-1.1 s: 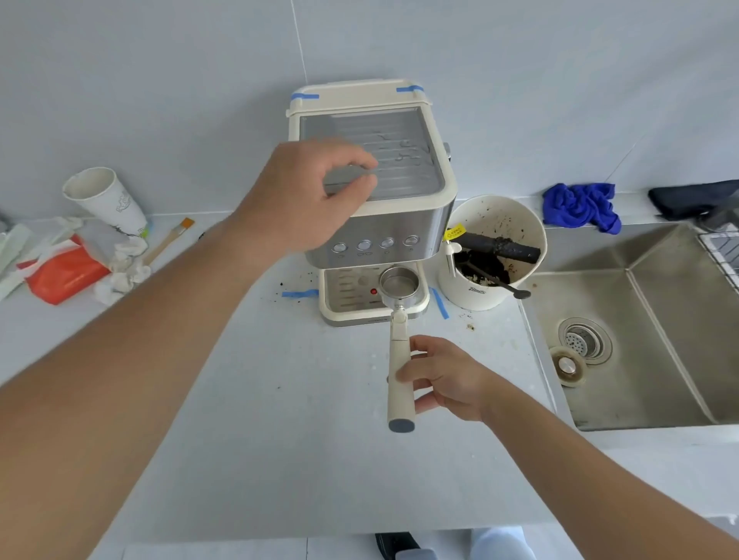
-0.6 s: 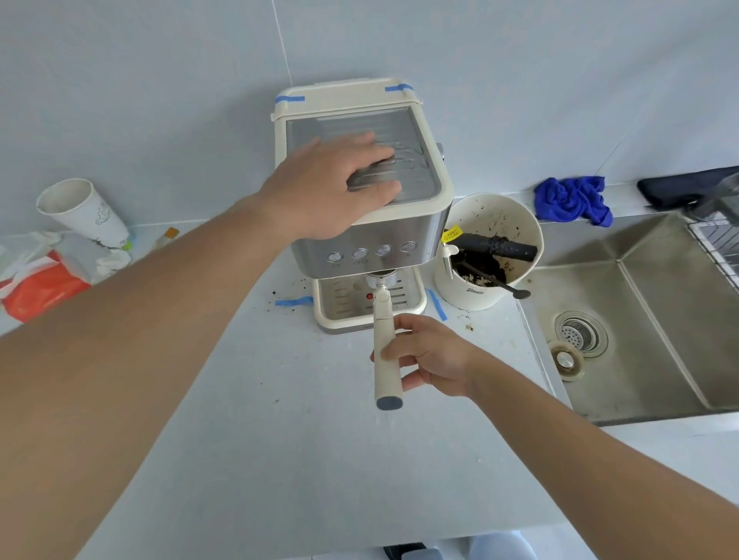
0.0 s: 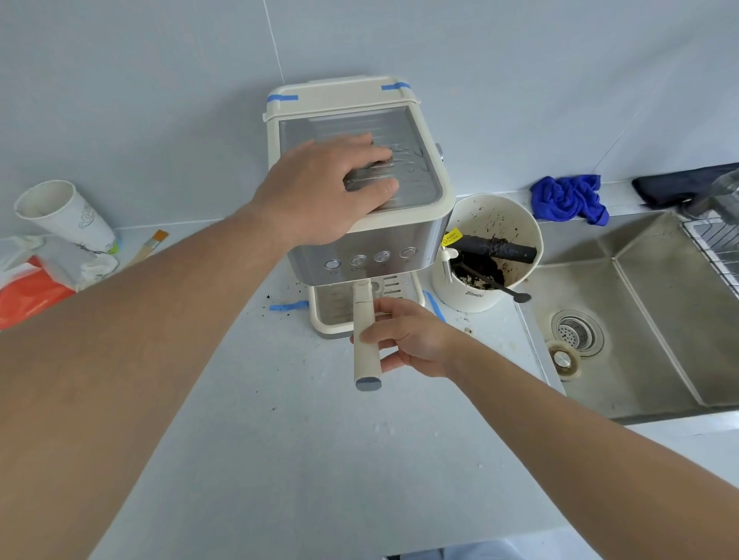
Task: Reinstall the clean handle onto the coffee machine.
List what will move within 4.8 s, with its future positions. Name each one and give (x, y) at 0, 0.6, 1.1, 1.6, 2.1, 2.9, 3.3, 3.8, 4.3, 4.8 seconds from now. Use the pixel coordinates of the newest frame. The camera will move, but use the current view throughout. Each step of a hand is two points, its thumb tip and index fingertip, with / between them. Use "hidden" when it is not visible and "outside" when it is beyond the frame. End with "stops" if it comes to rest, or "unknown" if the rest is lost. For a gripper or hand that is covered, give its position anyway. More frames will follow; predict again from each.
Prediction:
cream-handled portafilter: (364, 314) (347, 308) (315, 300) (314, 301) (286, 276) (291, 287) (300, 295) (318, 301) (342, 306) (364, 305)
right hand: (360, 338)/(351, 314) (335, 327)/(337, 306) (295, 311)/(309, 292) (293, 311)/(314, 289) (268, 286)/(286, 270) (271, 291)/(293, 268) (279, 301)/(299, 274) (296, 319)/(305, 291) (324, 331)/(325, 291) (341, 341)/(340, 301)

